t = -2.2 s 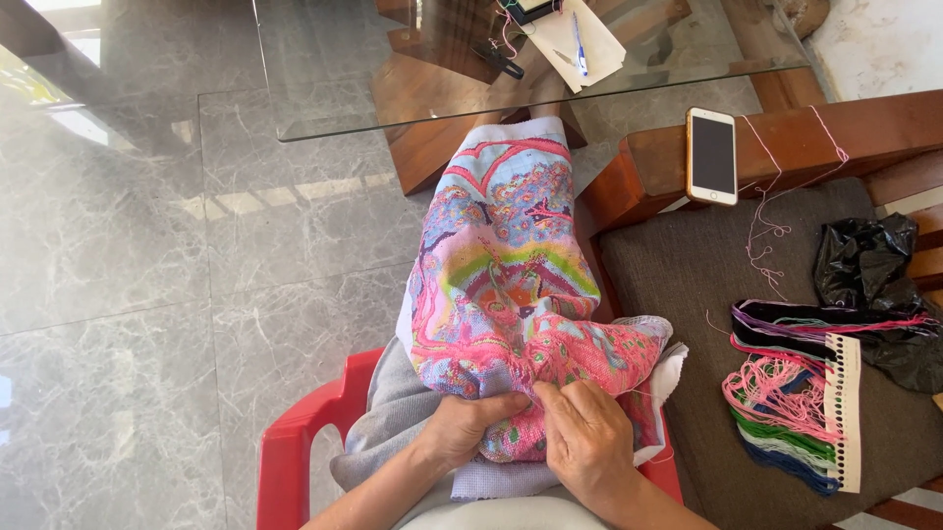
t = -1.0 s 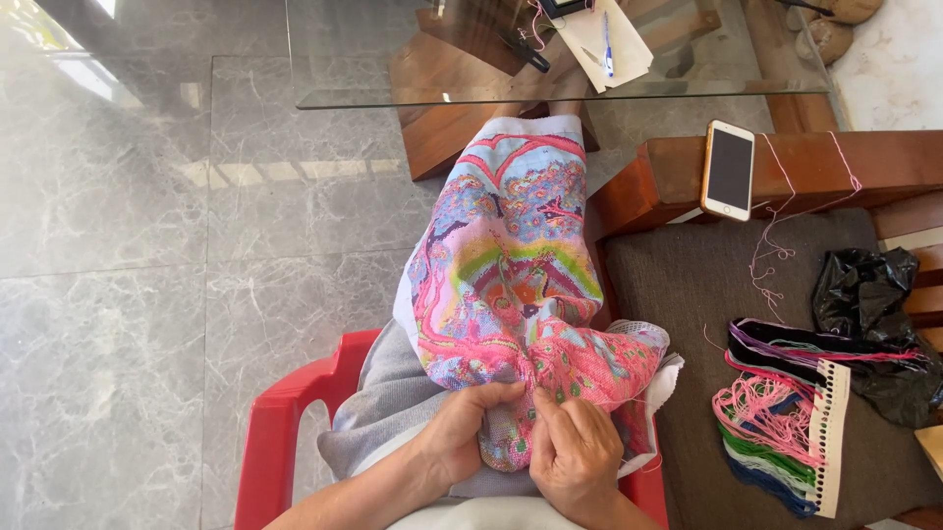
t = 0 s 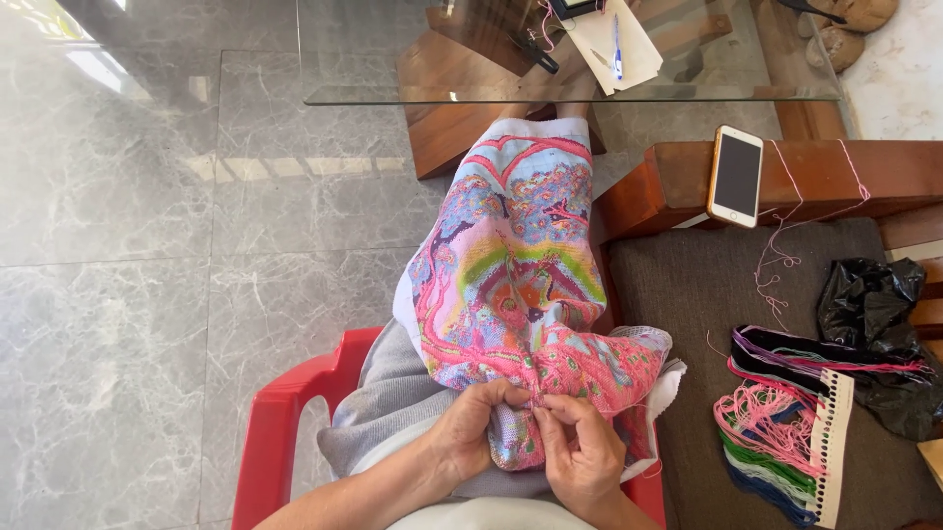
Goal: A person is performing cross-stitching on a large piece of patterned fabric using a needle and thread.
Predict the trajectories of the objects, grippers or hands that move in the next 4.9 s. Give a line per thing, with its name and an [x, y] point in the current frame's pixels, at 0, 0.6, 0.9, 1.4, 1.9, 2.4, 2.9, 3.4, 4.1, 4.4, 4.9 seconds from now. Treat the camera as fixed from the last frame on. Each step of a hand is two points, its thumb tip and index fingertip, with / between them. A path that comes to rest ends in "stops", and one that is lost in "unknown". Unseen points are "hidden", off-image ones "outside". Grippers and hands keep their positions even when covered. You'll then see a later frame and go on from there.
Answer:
needle with pink thread: [535, 400] [531, 404] [533, 403] [538, 400] [538, 400] [535, 405] [538, 409] [538, 404] [530, 371] [510, 366] [485, 348]
left hand: [525, 401]/[527, 399] [523, 402]/[530, 400] [526, 401]/[522, 399] [527, 399]/[527, 396] [529, 402]/[528, 396] [519, 408]/[515, 407] [525, 410]/[521, 407] [527, 407]/[520, 406] [522, 416]/[527, 384] [506, 404]/[511, 386] [482, 399]/[493, 372]
right hand: [540, 413]/[547, 404] [536, 410]/[550, 428] [537, 409]/[550, 408] [549, 413]/[546, 409] [550, 413]/[545, 411] [544, 417]/[542, 415] [550, 421]/[545, 415] [547, 417]/[545, 413] [527, 406]/[534, 376] [514, 385]/[513, 356] [504, 307]/[505, 317]

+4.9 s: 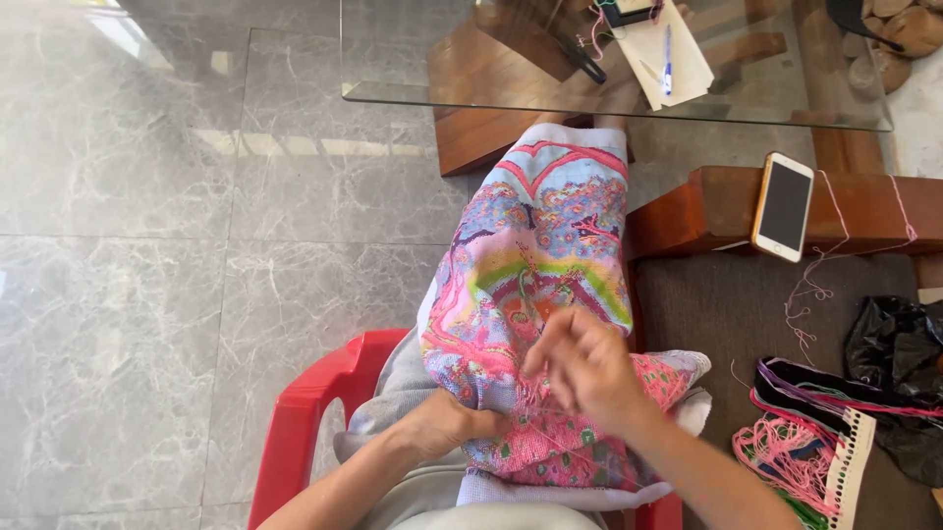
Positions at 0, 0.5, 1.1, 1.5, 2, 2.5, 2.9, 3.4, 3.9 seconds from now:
needle with pink thread: [523, 375] [770, 284] [582, 296] [582, 344] [533, 390] [535, 394] [534, 395] [533, 400] [544, 406]
left hand: [512, 424]/[523, 396] [502, 416]/[514, 387] [519, 423]/[528, 385] [519, 395]/[525, 376] [521, 399]/[527, 375] [526, 399]/[529, 367] [522, 402]/[525, 395] [523, 404]/[531, 395] [530, 407]/[531, 406]
right hand: [546, 334]/[546, 345] [844, 236]/[813, 220] [587, 292]/[593, 301] [592, 358]/[583, 343] [546, 404]/[541, 388] [549, 405]/[538, 395] [540, 404]/[538, 395] [539, 404]/[538, 405] [552, 406]/[555, 405]

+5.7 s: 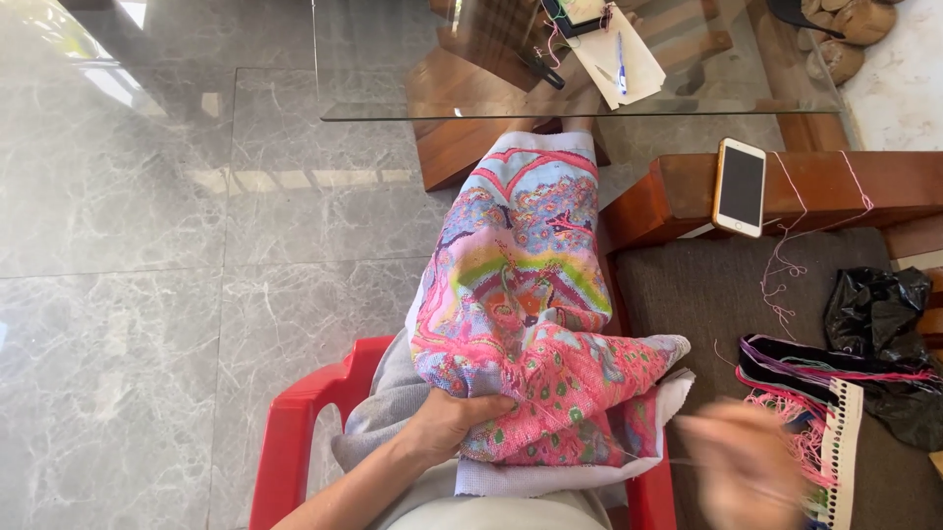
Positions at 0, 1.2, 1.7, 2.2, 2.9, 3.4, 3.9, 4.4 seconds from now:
colorful patterned cross-stitch fabric: [528, 317] [520, 314] [519, 312] [519, 313] [519, 314] [519, 313] [514, 314] [509, 308]
needle with pink thread: [678, 423] [519, 387] [518, 388] [519, 390] [519, 392] [526, 387] [497, 370] [718, 281]
left hand: [513, 402]/[514, 365] [510, 401]/[513, 370] [505, 394]/[513, 385] [509, 394]/[517, 383] [510, 397]/[517, 390] [519, 417]/[528, 382] [508, 402]/[512, 372] [493, 395]/[499, 363]
right hand: [668, 477]/[660, 465] [534, 394]/[528, 385] [528, 391]/[521, 386] [528, 398]/[524, 388] [531, 399]/[521, 390] [527, 413]/[524, 387] [524, 345]/[518, 340] [735, 155]/[678, 137]

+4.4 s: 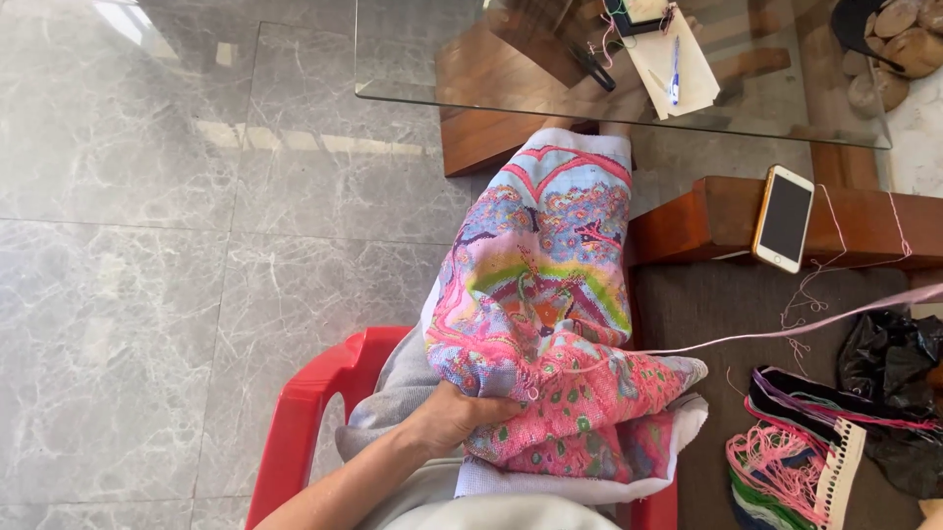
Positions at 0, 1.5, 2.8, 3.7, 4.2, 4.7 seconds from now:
needle with pink thread: [796, 330] [564, 329] [536, 393] stops
right hand: [835, 199]/[775, 172] [566, 355]/[560, 343] [555, 403]/[543, 388] [551, 400]/[548, 392] [548, 400]/[543, 393] [546, 402]/[542, 398]

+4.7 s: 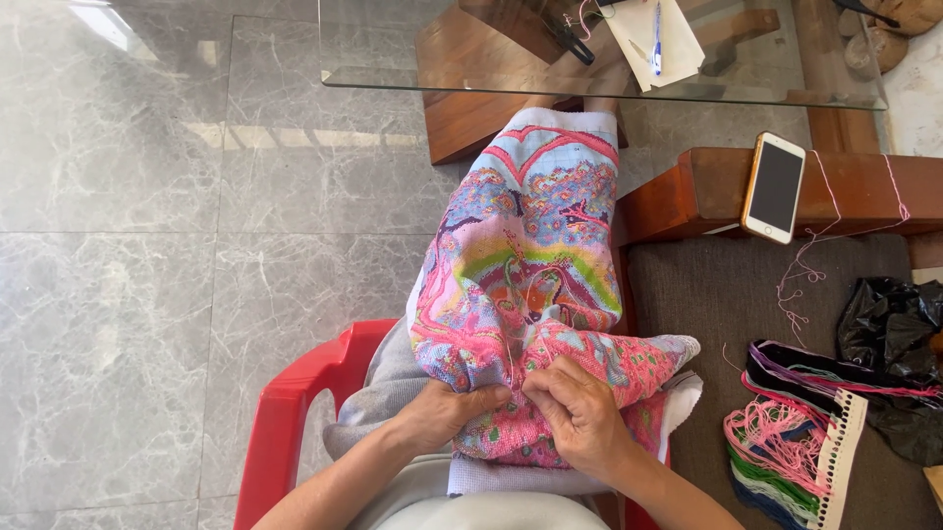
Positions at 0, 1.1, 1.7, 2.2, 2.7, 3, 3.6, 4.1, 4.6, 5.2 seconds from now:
needle with pink thread: [520, 386] [535, 380] [539, 422] [623, 475] [708, 529] [527, 392] [524, 396] [528, 397] stops
left hand: [509, 391]/[520, 371] [520, 423]/[528, 389] [526, 416]/[527, 383] [503, 357]/[513, 343] [521, 404]/[523, 361] [516, 406]/[519, 366] [519, 408]/[520, 370] [520, 412]/[524, 372] [522, 412]/[526, 373] [525, 408]/[519, 392]
right hand: [529, 391]/[525, 387] [544, 426]/[543, 385] [559, 483]/[562, 473] unknown

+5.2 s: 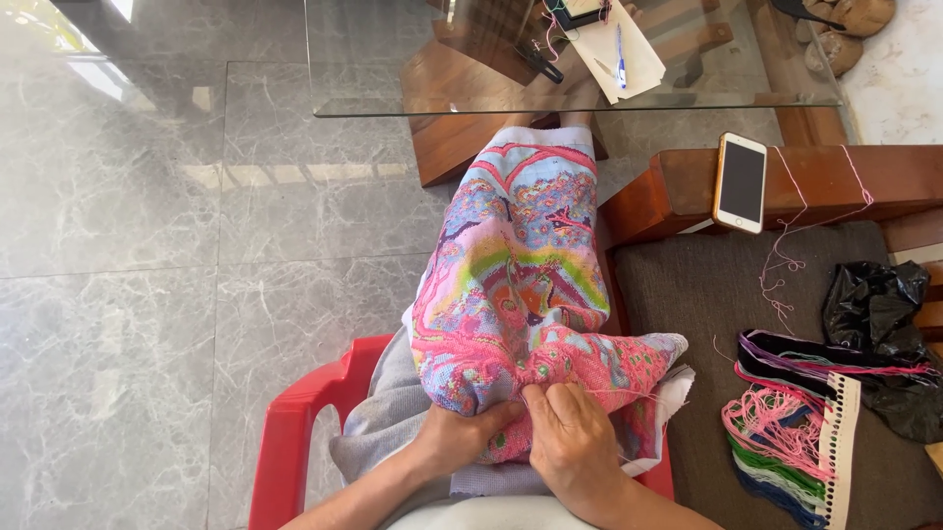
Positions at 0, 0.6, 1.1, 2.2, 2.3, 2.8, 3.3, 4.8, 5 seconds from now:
needle with pink thread: [525, 387] [521, 388] [520, 389] [533, 388] [522, 389] [498, 373] [664, 212] [528, 395] [524, 394]
left hand: [520, 402]/[514, 387] [509, 385]/[515, 376] [511, 389]/[518, 384] [515, 397]/[522, 374] [517, 402]/[522, 373] [512, 401]/[515, 366] [483, 392]/[494, 355] [506, 400]/[514, 383] [507, 401]/[514, 382]
right hand: [540, 395]/[529, 390] [529, 395]/[528, 385] [529, 397]/[526, 386] [539, 391]/[539, 391] [529, 389]/[530, 387] [506, 369]/[501, 370] [657, 44]/[664, 54] [550, 407]/[537, 394] [545, 406]/[532, 389]

